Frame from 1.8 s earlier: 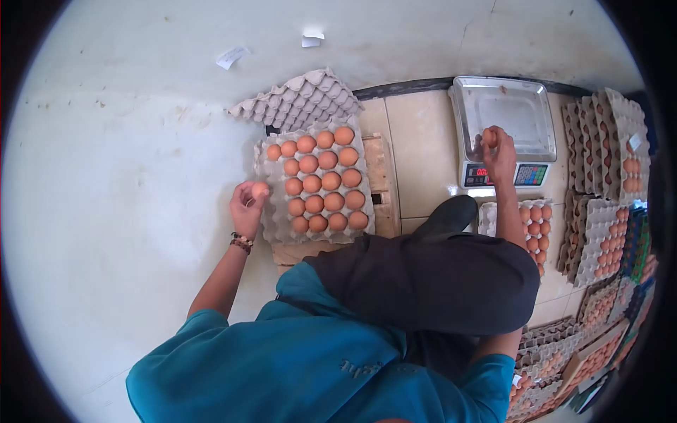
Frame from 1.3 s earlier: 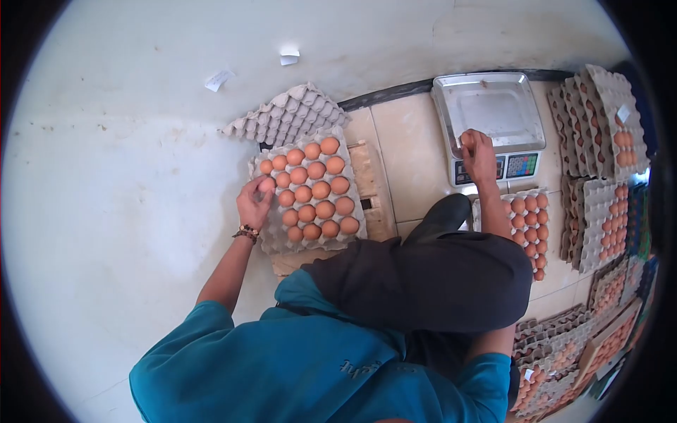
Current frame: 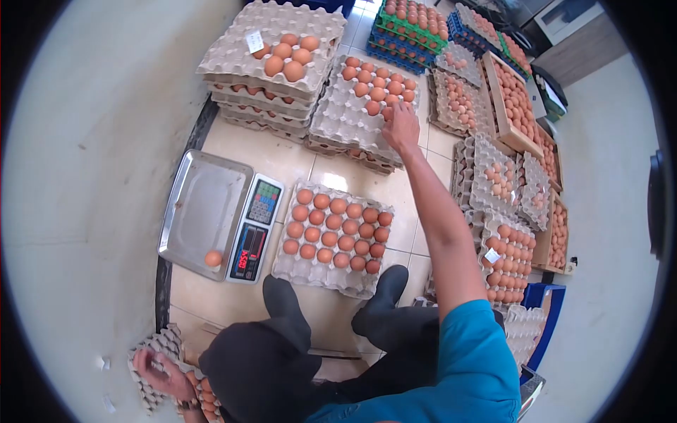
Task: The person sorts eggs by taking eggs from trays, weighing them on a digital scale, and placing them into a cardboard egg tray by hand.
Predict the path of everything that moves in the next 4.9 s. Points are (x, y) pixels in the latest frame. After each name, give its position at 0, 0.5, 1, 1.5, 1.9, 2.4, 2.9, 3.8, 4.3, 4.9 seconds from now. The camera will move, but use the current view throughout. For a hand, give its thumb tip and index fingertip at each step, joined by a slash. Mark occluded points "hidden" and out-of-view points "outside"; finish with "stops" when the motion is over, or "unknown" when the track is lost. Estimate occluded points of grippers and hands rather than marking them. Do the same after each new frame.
brown egg: (214, 258) (214, 258) (214, 258) (214, 258) (214, 258) (214, 258) (214, 258) (201, 308) (185, 369) outside
brown egg: (388, 112) (409, 109) (405, 107) (401, 105) (378, 150) (344, 212) (312, 270) (211, 279) (187, 352) outside
brown egg: (378, 94) (378, 94) (373, 94) (387, 85) (300, 206) (282, 269) (291, 260) stops
left hand: (157, 355)/(143, 350) (230, 251)/(230, 235) (207, 318)/(200, 306) (207, 320)/(198, 307) (208, 304)/(202, 291) (210, 279)/(203, 263) (220, 265)/(212, 250) (192, 299)/(198, 290) (188, 369)/(188, 354) outside
right hand: (389, 120)/(389, 108) (409, 95)/(407, 96) (373, 91)/(387, 85) (393, 81)/(390, 92) (305, 216)/(309, 209) (287, 276)/(286, 266) (317, 263)/(307, 256) (211, 292)/(206, 272) (234, 297)/(229, 276) (265, 325)/(249, 307)

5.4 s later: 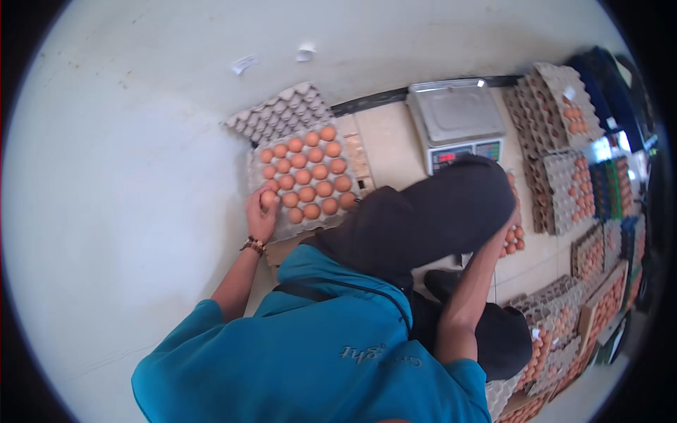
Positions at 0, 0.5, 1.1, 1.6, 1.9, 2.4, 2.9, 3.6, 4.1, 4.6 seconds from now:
left hand: (275, 199)/(267, 188) (281, 206)/(275, 193) (276, 198)/(269, 178) (280, 186)/(275, 165) (309, 144)/(299, 121) (433, 82)/(431, 48) (587, 216)/(594, 210) (542, 220)/(542, 216) (542, 223)/(543, 217) (572, 182)/(583, 180)
right hand: (501, 193)/(498, 191) (489, 266)/(475, 274) (488, 256)/(481, 232) (503, 245)/(490, 232) (493, 235)/(476, 228) (489, 235)/(475, 235) (500, 227)/(492, 230) (577, 211)/(580, 220) (574, 194)/(575, 194) (586, 193)/(581, 191)

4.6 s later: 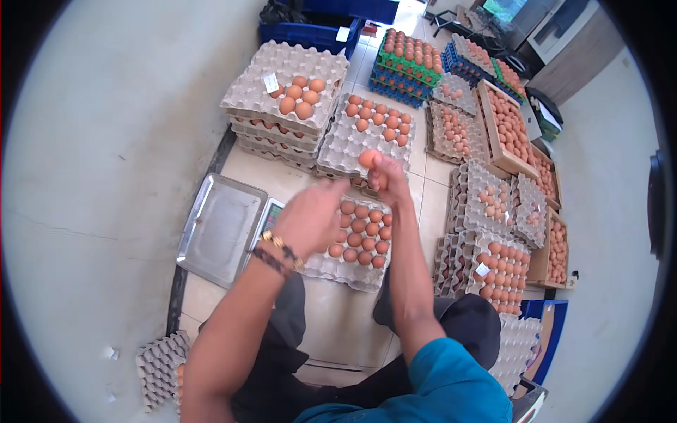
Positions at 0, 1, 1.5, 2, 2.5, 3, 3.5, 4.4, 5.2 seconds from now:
brown egg: (378, 180) (342, 299) (330, 288) (194, 322) outside hidden hidden hidden hidden
brown egg: (369, 159) (311, 260) stops
brown egg: (389, 134) (389, 134) (389, 134) (389, 134) (389, 134) (389, 134) (389, 134) (375, 130) (382, 183)
brown egg: (362, 125) (362, 125) (362, 125) (362, 125) (362, 125) (362, 125) (362, 125) (362, 125) (375, 164)
left hand: (337, 216)/(349, 187) (315, 270)/(317, 258) (329, 297)/(334, 278) (203, 337)/(190, 315) outside outside (217, 383)/(218, 381) (205, 340)/(206, 341) (208, 365)/(210, 365)
right hand: (376, 159)/(370, 162) (357, 290)/(348, 289) (349, 277)/(330, 271) (328, 278)/(305, 276) (343, 278)/(333, 280) (338, 266)/(334, 268) (401, 155)/(406, 151) (375, 114)/(375, 117) (387, 160)/(378, 163)

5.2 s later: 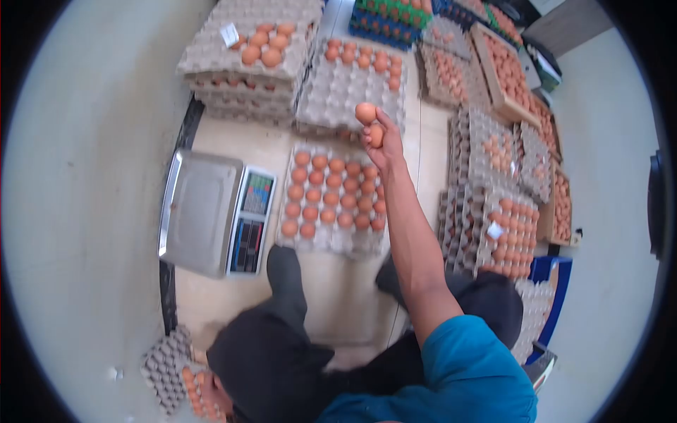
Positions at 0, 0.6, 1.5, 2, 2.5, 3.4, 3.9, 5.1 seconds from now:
brown egg: (376, 134) hidden hidden (342, 237) stops
brown egg: (365, 112) (325, 233) stops
brown egg: (380, 65) (380, 65) (380, 65) (380, 65) (414, 58) (407, 113) (382, 237) (378, 245)
brown egg: (396, 60) (396, 60) (396, 60) (396, 60) (396, 60) (399, 93) (365, 236) (362, 244)
left hand: (208, 367)/(211, 366) (209, 401)/(217, 399) (413, 311)/(423, 277) (354, 303)/(356, 251) (354, 289)/(348, 236) (371, 295)/(371, 249) (383, 336)/(381, 328) (392, 323)/(398, 305)
right hand: (380, 107)/(368, 111) (336, 239)/(341, 236) (346, 241)/(349, 242) (381, 70)/(387, 61) (413, 46)/(410, 50) (412, 92)/(404, 94) (363, 236)/(377, 235) (410, 270)/(420, 256)

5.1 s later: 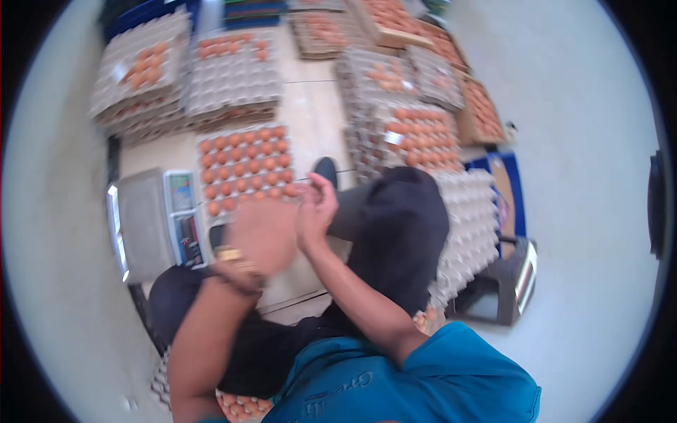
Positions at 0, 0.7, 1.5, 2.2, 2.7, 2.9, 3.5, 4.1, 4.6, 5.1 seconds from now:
gray cardboard egg tray: (463, 233) (455, 223) (373, 45) (249, 169) (244, 171) stops
brown egg: (217, 50) (217, 50) (217, 50) (217, 50) (217, 50) (217, 50) (216, 50) (221, 58) (227, 66) (222, 129)
brown egg: (204, 53) (204, 53) (204, 53) (204, 53) (204, 53) (204, 53) (204, 53) (203, 54) (210, 56) (212, 132)
left hand: (283, 230)/(283, 213) (268, 212)/(256, 205) (102, 130)/(113, 122) (118, 136)/(120, 129) (151, 124)/(148, 113) (200, 167)/(192, 145) (210, 206)/(205, 183) (213, 193)/(208, 169) (219, 197)/(212, 173) (260, 214)/(254, 208)
right hand: (305, 191)/(310, 177) (457, 236)/(475, 225) (401, 92)/(429, 34) (243, 188)/(237, 161) (251, 188)/(246, 156) (239, 163)/(245, 139) (215, 50)/(217, 48) (198, 52)/(211, 45) (213, 51)/(210, 56) (208, 137)/(208, 127)

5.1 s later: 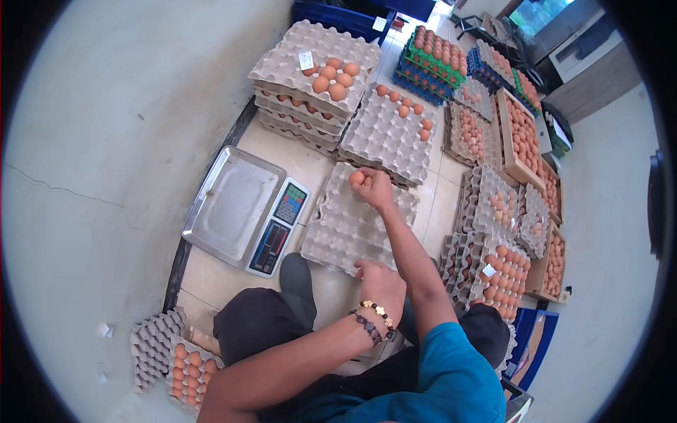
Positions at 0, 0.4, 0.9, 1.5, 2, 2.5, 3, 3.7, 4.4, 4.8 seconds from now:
brown egg: (367, 182) (357, 185) (346, 188) stops
brown egg: (382, 90) (382, 90) (382, 90) (382, 90) (421, 95) (421, 103) (422, 110) (400, 146) (373, 189) (361, 195)
brown egg: (406, 103) (406, 103) (406, 103) (406, 103) (406, 103) (406, 100) (414, 94) (378, 191) (367, 182) (367, 182)
left hand: (383, 288)/(377, 279) (386, 284)/(382, 276) (389, 292)/(388, 286) (360, 285)/(348, 260) (360, 290)/(355, 266) (368, 283)/(363, 261) (370, 284)/(367, 254) (388, 303)/(387, 293) (381, 313)/(379, 307) (384, 311)/(382, 308)
right hand: (356, 182)/(359, 173) (363, 173)/(361, 172) (346, 194)/(350, 184) (391, 94)/(392, 83) (420, 80)/(418, 81) (403, 97)/(410, 95) (419, 91)/(416, 94) (381, 187)/(384, 188) (367, 193)/(377, 181) (375, 187)/(378, 183)

